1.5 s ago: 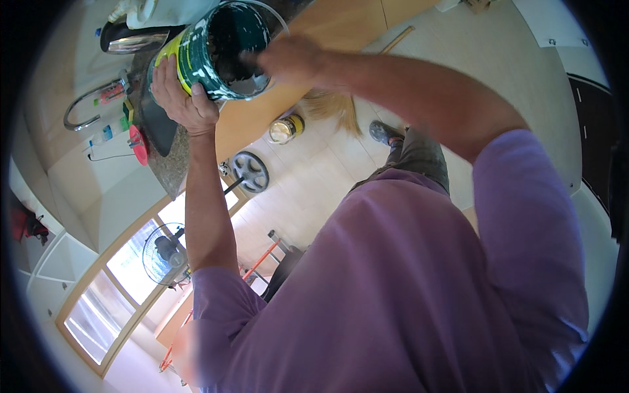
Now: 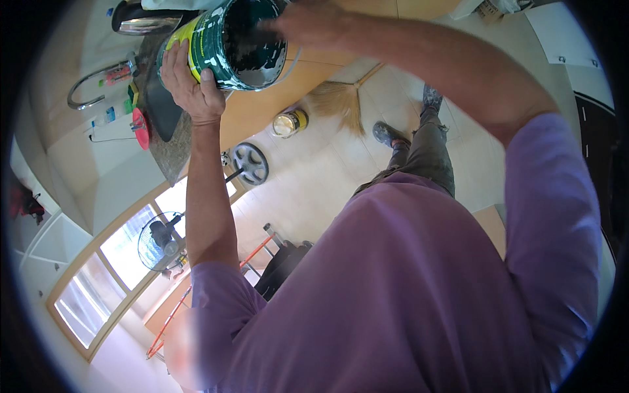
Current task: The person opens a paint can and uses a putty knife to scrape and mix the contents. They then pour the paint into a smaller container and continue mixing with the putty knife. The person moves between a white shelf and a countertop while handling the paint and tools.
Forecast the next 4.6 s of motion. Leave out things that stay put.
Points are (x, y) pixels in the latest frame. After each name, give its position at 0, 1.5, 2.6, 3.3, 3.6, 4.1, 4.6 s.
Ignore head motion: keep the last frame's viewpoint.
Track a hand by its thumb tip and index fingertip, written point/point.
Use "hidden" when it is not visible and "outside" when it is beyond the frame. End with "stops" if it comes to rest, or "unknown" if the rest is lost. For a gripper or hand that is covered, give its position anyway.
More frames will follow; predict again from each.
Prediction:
putty knife: (263, 31) (244, 35) (262, 15) (288, 9) (288, 33) (284, 53) (289, 7)
left hand: (209, 66)/(187, 40) (213, 79)/(183, 53) (204, 62)/(185, 33) (203, 35)/(188, 17) (199, 41)/(183, 21) (205, 61)/(185, 32) (199, 53)/(178, 30)
right hand: (280, 29)/(262, 28) (262, 46)/(257, 47) (290, 16)/(263, 5) (298, 15)/outside (300, 40)/(306, 24) (293, 55)/(299, 37) (301, 22)/(310, 4)

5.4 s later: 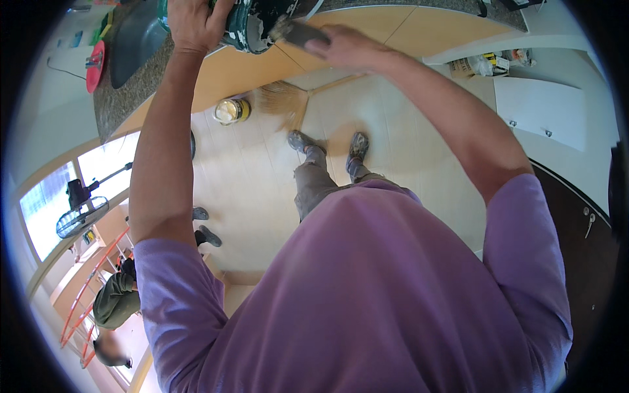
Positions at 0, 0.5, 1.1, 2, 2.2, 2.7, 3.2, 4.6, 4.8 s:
putty knife: (303, 35) (286, 51) (276, 50) (282, 44) (256, 26) (232, 41) (228, 22) (222, 32) (229, 22)
left hand: outside outside outside outside outside outside outside (213, 18)/outside (207, 19)/outside
right hand: (307, 40)/(322, 41) (286, 58)/(296, 60) (278, 61)/(289, 60) (296, 55)/(309, 64) (260, 31)/(261, 43) (263, 71)/(262, 71) (254, 46)/(261, 48) (234, 40)/(234, 40) (248, 32)/(241, 33)

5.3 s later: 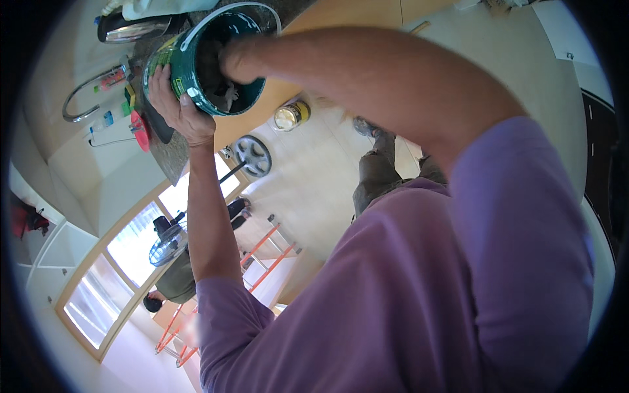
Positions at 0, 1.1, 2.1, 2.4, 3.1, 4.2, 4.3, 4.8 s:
putty knife: (216, 67) (217, 52) (211, 75) (255, 59) (239, 27) (253, 39) (252, 79) (227, 71)
left hand: (185, 95)/(168, 66) (184, 94)/(167, 66) (177, 100)/(165, 72) (189, 71)/(172, 52) (196, 98)/(165, 89) (172, 79)/(166, 52) (177, 75)/(168, 48) (168, 88)/(164, 60)
right hand: (240, 73)/(238, 70) (239, 62)/(237, 58) (227, 88)/(238, 96) (272, 64)/(273, 63) (257, 24)/(252, 21) (265, 62)/(274, 52) (267, 79)/(276, 71) (249, 71)/(252, 71)

